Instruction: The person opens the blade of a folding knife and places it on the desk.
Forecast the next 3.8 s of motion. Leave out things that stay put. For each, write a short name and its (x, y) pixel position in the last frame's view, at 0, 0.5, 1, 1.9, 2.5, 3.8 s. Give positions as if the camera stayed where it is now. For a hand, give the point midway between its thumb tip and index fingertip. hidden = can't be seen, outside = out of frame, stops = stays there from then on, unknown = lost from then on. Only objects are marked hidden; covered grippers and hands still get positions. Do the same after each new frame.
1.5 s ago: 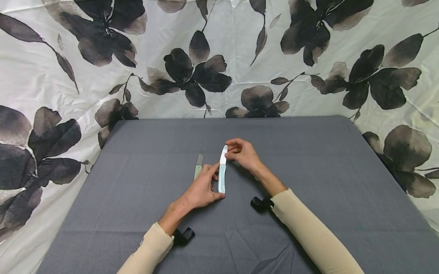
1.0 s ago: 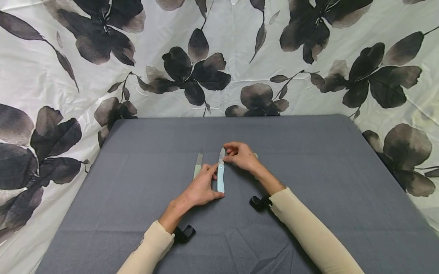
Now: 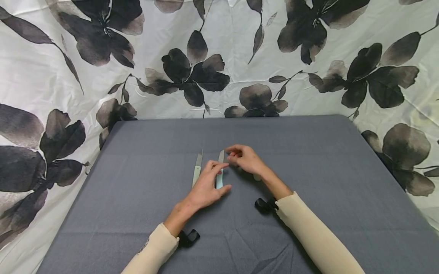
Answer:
pale green folding knife: (257, 176) (257, 176) (257, 176) (253, 169) (249, 170) (246, 165)
left hand: (235, 176) (243, 177) (247, 177) (253, 176) (252, 176) (251, 170)
right hand: (232, 155) (245, 152) (256, 153) (260, 158) (257, 161) (254, 155)

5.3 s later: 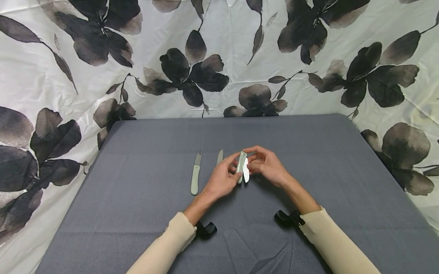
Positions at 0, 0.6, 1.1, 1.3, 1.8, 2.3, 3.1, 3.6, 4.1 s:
right hand: (250, 159) (251, 157) (251, 160) (251, 161) (252, 162) (254, 163) (254, 164) stops

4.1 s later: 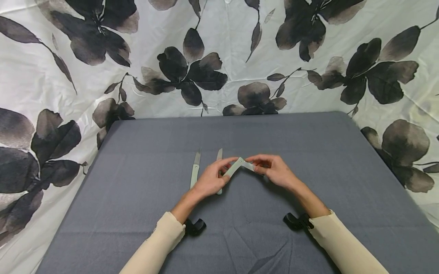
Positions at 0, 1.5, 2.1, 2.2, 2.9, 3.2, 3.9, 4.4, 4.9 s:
pale green folding knife: (237, 164) (240, 170) (240, 172) (240, 173) (241, 178) (241, 174) (250, 167) stops
left hand: (240, 167) (239, 172) (238, 174) (238, 174) (237, 177) (239, 176) (251, 179) (254, 179) (256, 180)
right hand: (255, 164) (256, 167) (257, 168) (257, 168) (256, 172) (258, 166) (265, 145) (262, 145) (259, 148)

